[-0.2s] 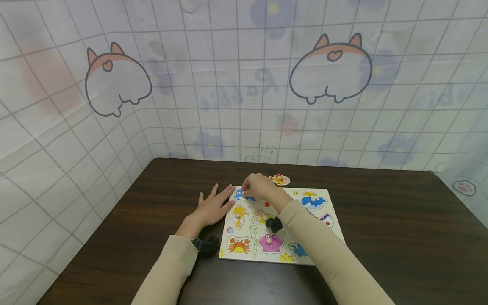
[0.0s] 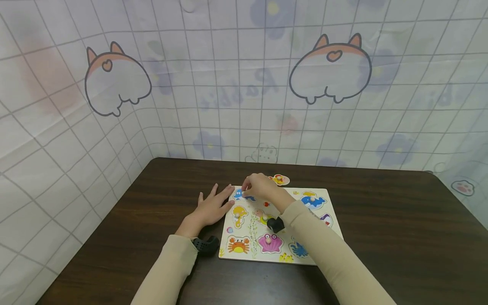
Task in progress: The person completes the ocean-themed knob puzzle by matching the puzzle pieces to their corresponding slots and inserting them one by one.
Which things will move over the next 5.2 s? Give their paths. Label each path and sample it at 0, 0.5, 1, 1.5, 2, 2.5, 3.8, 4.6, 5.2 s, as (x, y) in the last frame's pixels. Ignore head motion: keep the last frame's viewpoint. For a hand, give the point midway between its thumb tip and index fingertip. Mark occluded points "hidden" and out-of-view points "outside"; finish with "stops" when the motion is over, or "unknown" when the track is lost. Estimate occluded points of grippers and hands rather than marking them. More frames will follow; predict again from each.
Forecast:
yellow and red fish puzzle piece: (280, 180) (279, 180) (279, 180) (278, 179) (278, 180) (280, 180) (280, 197) stops
right hand: (242, 192) (259, 175) (274, 173) (277, 178) (277, 178) (278, 179) (277, 195) (268, 184) (253, 179)

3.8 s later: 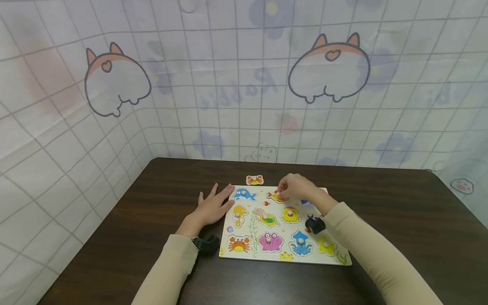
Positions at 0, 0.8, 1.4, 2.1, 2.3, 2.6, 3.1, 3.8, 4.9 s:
orange crab puzzle piece: (255, 180) (255, 180) (254, 179) (255, 177) (257, 175) (260, 177) (255, 203) (241, 239) hidden
right hand: (277, 194) (268, 183) (253, 178) (255, 177) (258, 175) (260, 178) (255, 203) (244, 235) unknown

